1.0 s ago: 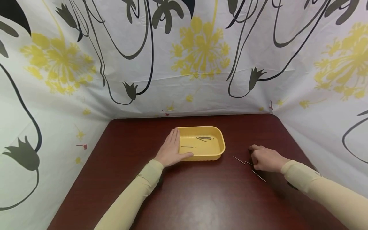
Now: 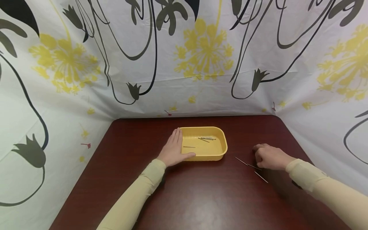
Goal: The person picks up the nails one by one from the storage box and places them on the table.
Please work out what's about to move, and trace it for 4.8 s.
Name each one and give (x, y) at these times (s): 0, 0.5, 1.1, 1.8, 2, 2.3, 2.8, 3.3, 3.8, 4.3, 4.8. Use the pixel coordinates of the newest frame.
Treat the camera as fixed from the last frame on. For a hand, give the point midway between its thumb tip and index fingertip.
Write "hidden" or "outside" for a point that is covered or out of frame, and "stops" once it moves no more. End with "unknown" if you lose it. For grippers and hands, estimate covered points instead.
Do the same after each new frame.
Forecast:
right hand: (262, 165) (259, 146) (242, 131) (220, 130) (214, 131) (207, 135) (200, 140) (193, 148) stops

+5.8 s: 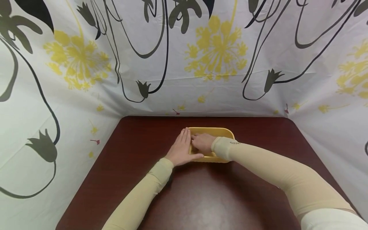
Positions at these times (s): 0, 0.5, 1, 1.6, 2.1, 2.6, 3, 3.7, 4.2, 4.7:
thin metal nail: hidden hidden (203, 145) (215, 143) (238, 142) (253, 146) (258, 155) (259, 162) (260, 163) (263, 165)
right hand: (200, 153) (206, 151) (213, 147) (229, 143) (246, 146) (262, 151) (268, 159) (270, 167) (269, 166) (262, 155)

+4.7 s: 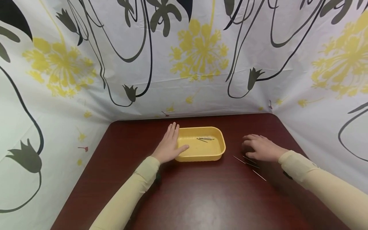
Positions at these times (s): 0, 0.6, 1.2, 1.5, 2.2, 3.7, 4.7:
left hand: (186, 135) (193, 129) (201, 130) (206, 132) (204, 137) (200, 139) (196, 140)
right hand: (248, 150) (233, 140) (222, 140) unknown

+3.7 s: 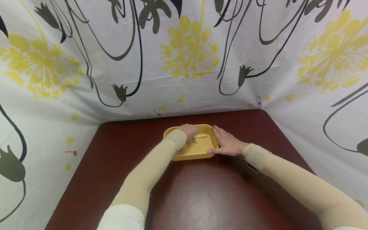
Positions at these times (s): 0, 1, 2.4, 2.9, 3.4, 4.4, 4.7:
thin metal nail: hidden hidden (189, 141) (180, 141) (166, 137) (144, 150) (144, 152)
left hand: (194, 137) (189, 138) (185, 141) (176, 142) (162, 141) (141, 154) (141, 155)

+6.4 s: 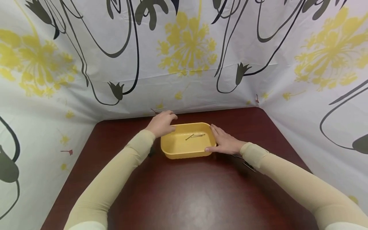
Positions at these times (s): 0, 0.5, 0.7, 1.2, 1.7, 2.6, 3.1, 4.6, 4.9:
thin metal nail: (190, 137) (190, 137) (190, 137) hidden hidden hidden hidden (189, 139) (182, 138)
left hand: (180, 123) (195, 126) (197, 131) (195, 134) (194, 134) (199, 137) (194, 137) (186, 141) (181, 140)

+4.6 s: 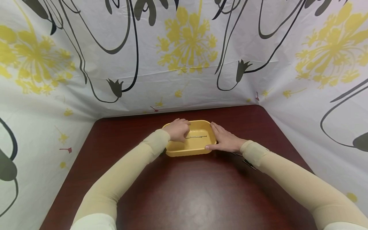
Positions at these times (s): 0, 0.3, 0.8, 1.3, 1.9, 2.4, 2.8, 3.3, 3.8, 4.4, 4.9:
thin metal nail: (189, 137) (182, 136) (167, 133) (153, 140) (148, 152) (147, 155) (147, 155) (144, 157) (144, 157) hidden hidden
left hand: (186, 139) (181, 138) (166, 136) (152, 143) (146, 155) (147, 158) (147, 157) (152, 147) (163, 136) (180, 128) (193, 125)

